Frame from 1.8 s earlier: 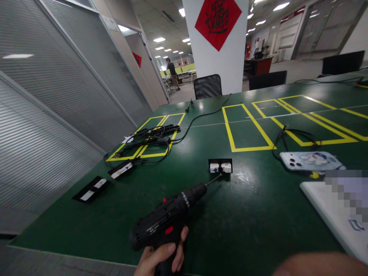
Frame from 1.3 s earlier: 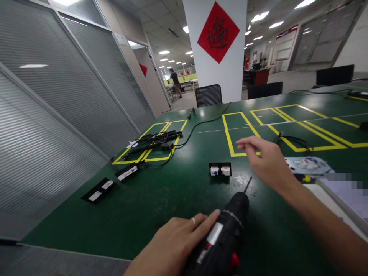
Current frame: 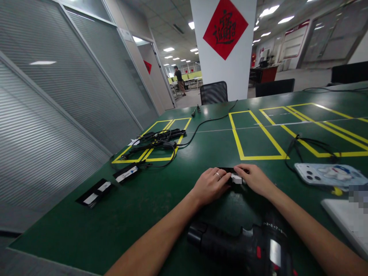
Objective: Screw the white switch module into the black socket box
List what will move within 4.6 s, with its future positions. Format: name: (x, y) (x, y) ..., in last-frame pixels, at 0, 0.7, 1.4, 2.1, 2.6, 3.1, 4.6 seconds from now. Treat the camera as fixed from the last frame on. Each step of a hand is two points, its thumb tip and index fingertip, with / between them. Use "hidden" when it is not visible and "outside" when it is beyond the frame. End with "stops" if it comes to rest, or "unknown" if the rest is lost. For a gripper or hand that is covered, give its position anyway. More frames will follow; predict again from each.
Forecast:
black socket box: (230, 172) (229, 172) (230, 172) (225, 180) (168, 195) hidden (183, 192)
white switch module: (235, 179) (229, 177) (231, 177) (241, 158) (238, 162) (227, 176) (160, 191)
left hand: (230, 186)/(233, 175) (203, 173)/(205, 165) (221, 180)/(227, 174) (228, 195)/(226, 171) (173, 197)/(162, 191) (203, 187)/(192, 163) (165, 192)/(157, 193)
right hand: (237, 168)/(233, 171) (237, 168)/(233, 170) (231, 179)/(229, 169) (246, 159)/(246, 158) (244, 162)/(242, 161) (234, 177)/(231, 174) (236, 175)/(233, 174)

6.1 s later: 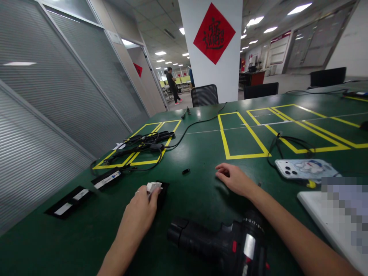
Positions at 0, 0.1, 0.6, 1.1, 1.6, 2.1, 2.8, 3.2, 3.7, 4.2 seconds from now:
white switch module: (153, 189) (151, 188) (152, 190) (153, 191) (146, 201) (145, 208) (143, 210) (140, 212) stops
small black retaining bracket: (186, 172) (186, 172) (186, 172) (186, 172) (186, 172) (184, 172) (167, 188) (142, 206) stops
left hand: (160, 188)/(155, 194) (157, 187)/(153, 194) (157, 189)/(152, 196) (163, 196)/(154, 190) (148, 195)/(148, 190) (142, 200)/(145, 197) (137, 202)/(142, 201) (135, 209)/(141, 203) (135, 206)/(139, 205) (134, 206)/(138, 204)
right hand: (218, 174)/(215, 170) (217, 173)/(216, 170) (219, 173)/(215, 172) (218, 173)/(215, 173) (212, 180)/(214, 179) (186, 172)/(186, 170) (169, 190)/(170, 194) (143, 211)/(147, 211) stops

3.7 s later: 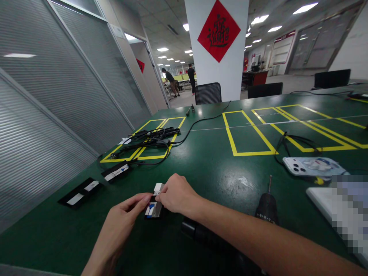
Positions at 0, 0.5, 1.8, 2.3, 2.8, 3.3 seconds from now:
black socket box: (159, 210) (159, 210) (159, 210) (164, 206) (185, 182) (227, 170)
white switch module: (155, 202) (153, 202) (158, 201) (158, 200) (181, 187) (230, 176)
small black retaining bracket: (154, 198) (153, 197) (155, 197) (156, 197) (181, 187) hidden
left hand: (150, 196)/(152, 195) (149, 196)/(151, 195) (149, 192)/(154, 194) (154, 194)/(157, 190) (180, 184)/(184, 174) (226, 176)/(228, 161)
right hand: (159, 199)/(161, 198) (157, 202)/(159, 200) (159, 200)/(165, 194) (156, 202)/(164, 192) (185, 194)/(186, 182) (227, 182)/(233, 175)

